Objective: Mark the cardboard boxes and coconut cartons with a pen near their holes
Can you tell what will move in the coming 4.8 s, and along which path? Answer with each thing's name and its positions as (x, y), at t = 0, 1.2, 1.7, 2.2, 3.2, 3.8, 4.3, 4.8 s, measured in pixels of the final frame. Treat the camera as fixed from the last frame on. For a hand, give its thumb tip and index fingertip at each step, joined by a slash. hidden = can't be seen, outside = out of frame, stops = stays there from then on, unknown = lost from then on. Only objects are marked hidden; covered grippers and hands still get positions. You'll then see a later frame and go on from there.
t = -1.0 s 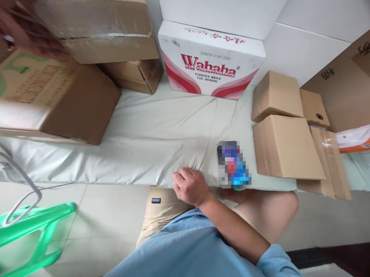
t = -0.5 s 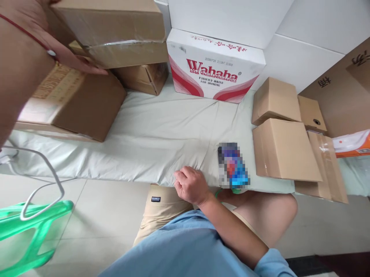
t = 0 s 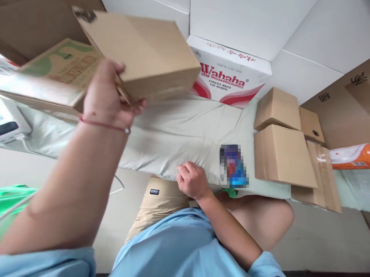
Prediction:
plain brown cardboard box with a corner hole: (142, 58) (196, 170) (189, 172) (210, 158) (174, 167) (190, 162) (182, 156) (154, 169)
left hand: (129, 67)/(129, 68) (144, 178)/(154, 176) (140, 166)/(157, 166) (140, 248)/(170, 168) (129, 174)/(138, 160) (140, 199)/(144, 171) (133, 177)/(130, 160) (136, 158)/(106, 123)
right hand: (181, 172)/(178, 172) (234, 209)/(236, 184) (232, 223)/(239, 207) (251, 197)/(247, 188) (221, 173)/(218, 163) (223, 186)/(222, 178) (215, 192)/(220, 171) (203, 193)/(199, 191)

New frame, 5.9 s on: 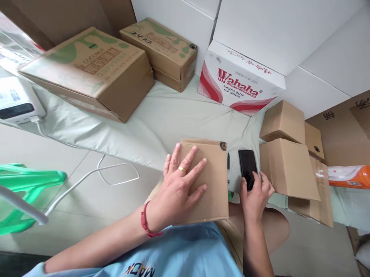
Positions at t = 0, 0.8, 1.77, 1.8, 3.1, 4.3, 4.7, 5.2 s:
black and clear pen: (228, 166) (265, 166) (236, 146) (236, 146) (236, 150) (235, 146) stops
left hand: (200, 180)/(204, 161) (222, 185)/(226, 167) stops
right hand: (244, 177)/(250, 172) (263, 171)/(255, 161) (232, 144)/(231, 147) (232, 144)/(231, 146) (237, 150)/(233, 152) (233, 142)/(232, 146) stops

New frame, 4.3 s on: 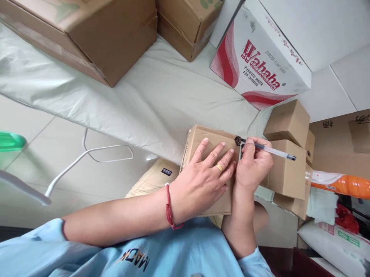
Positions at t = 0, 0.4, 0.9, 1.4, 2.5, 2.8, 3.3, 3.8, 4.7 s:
black and clear pen: (269, 149) (270, 150) (267, 148) (285, 167) hidden hidden hidden hidden hidden
black smartphone: (249, 163) (249, 163) (249, 163) (249, 163) (243, 165) (246, 169) (252, 172) (247, 171) (253, 172)
left hand: (229, 182)/(235, 163) (228, 183)/(235, 163) (228, 183)/(235, 163) (229, 183)/(234, 164) (227, 183)/(234, 165) (228, 183)/(234, 164) (216, 167)/(225, 156) stops
right hand: (251, 139)/(246, 143) (251, 139)/(248, 142) (250, 139)/(247, 141) (271, 157)/(266, 157) (234, 167)/(249, 165) (237, 171)/(251, 168) (235, 178)/(255, 168) (230, 175)/(253, 167) (241, 183)/(241, 171)

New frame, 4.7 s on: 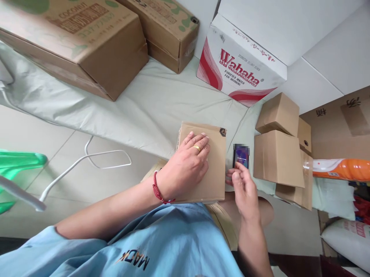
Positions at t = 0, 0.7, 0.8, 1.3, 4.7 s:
plain brown cardboard box with a corner hole: (201, 162) (201, 168) (236, 164) (347, 139) (315, 130)
large coconut carton with green print: (78, 42) (78, 42) (78, 42) (78, 42) (110, 71)
left hand: (205, 156)/(212, 148) (202, 167)/(211, 157) (183, 156)/(193, 146) (183, 150)/(187, 146) (136, 95)/(104, 45)
right hand: (232, 172)/(234, 163) (216, 195)/(218, 169) (248, 198)/(250, 171) (363, 154)/(366, 154) (180, 166)/(174, 158)

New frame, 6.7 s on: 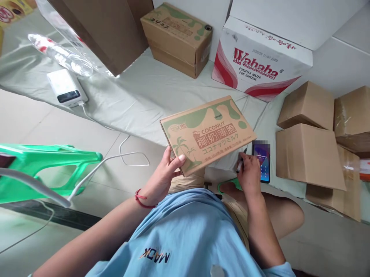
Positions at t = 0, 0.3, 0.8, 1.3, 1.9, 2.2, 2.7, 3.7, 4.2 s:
large coconut carton with green print: (208, 135) (206, 131) (207, 138) (224, 143) (258, 147) (262, 144) (238, 155) (261, 141) (205, 140)
left hand: (185, 153)/(182, 142) (173, 143)/(182, 140) (157, 151)/(176, 145) (179, 151)/(190, 140) (218, 206)/(204, 131) unknown
right hand: (243, 163)/(239, 153) (240, 164)/(242, 153) (251, 195)/(265, 174) unknown

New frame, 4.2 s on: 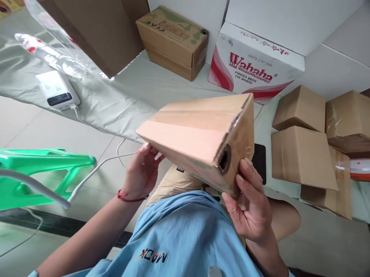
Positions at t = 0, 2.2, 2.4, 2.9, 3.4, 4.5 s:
large coconut carton with green print: (202, 142) (216, 122) (215, 122) (205, 122) (197, 122) (210, 121)
black and clear pen: hidden hidden (313, 137) (220, 40) (221, 42) (258, 79)
left hand: (148, 142)/(156, 145) (197, 148)/(219, 129) (199, 151)/(219, 126) (204, 154)/(220, 129) (198, 152)/(213, 133) (195, 154)/(192, 100)

